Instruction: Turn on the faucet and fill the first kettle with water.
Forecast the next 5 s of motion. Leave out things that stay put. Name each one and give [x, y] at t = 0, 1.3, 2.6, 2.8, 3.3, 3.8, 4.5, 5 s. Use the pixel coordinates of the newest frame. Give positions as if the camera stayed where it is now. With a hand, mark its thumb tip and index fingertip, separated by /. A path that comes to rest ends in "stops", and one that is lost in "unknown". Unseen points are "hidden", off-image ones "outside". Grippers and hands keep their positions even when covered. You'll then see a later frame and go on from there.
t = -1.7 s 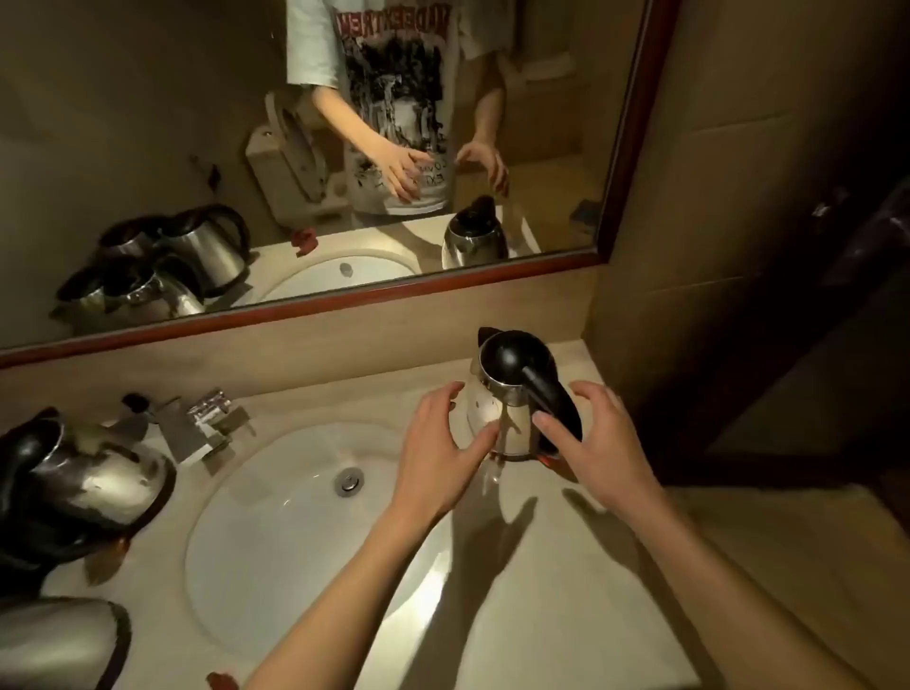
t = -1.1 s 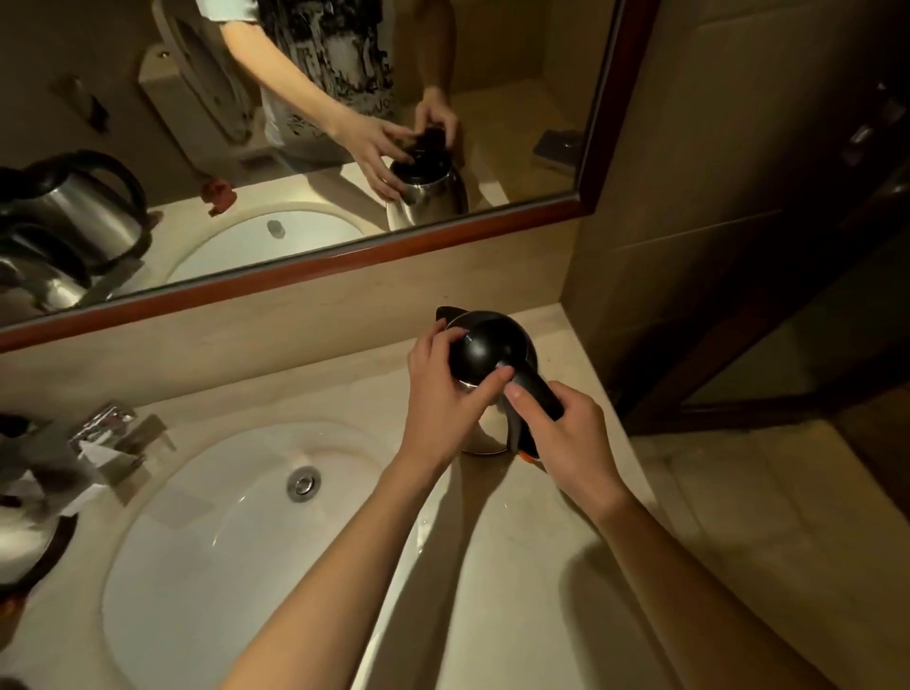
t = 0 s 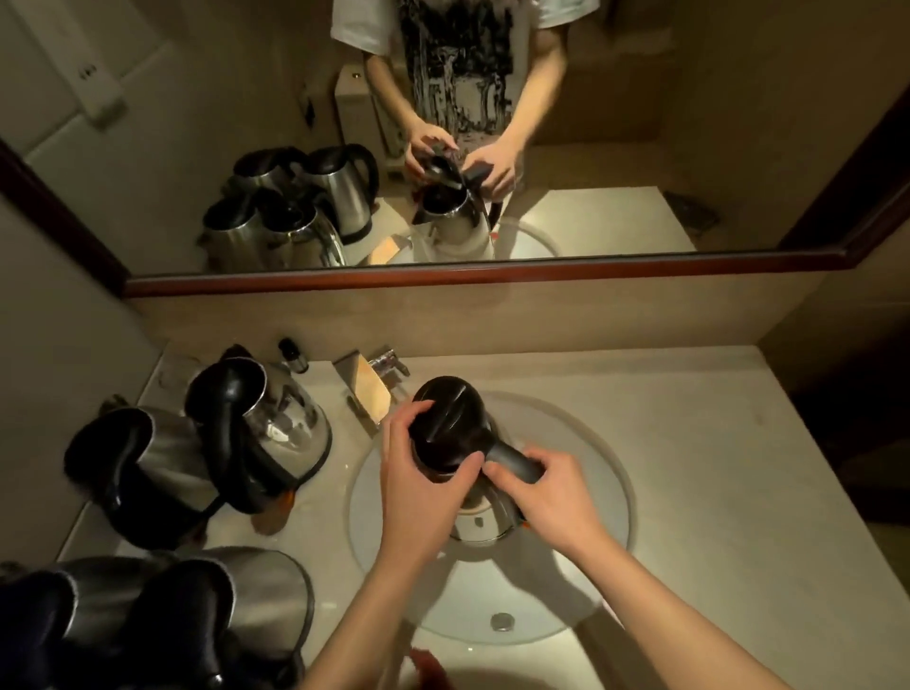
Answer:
steel kettle with black lid and orange switch: [469, 477] [416, 469] stops
left hand: [477, 456]/[438, 401] [417, 372]/[405, 351] [422, 353]/[404, 359] stops
right hand: [484, 463]/[507, 485] [438, 435]/[452, 453] [440, 436]/[460, 451] stops

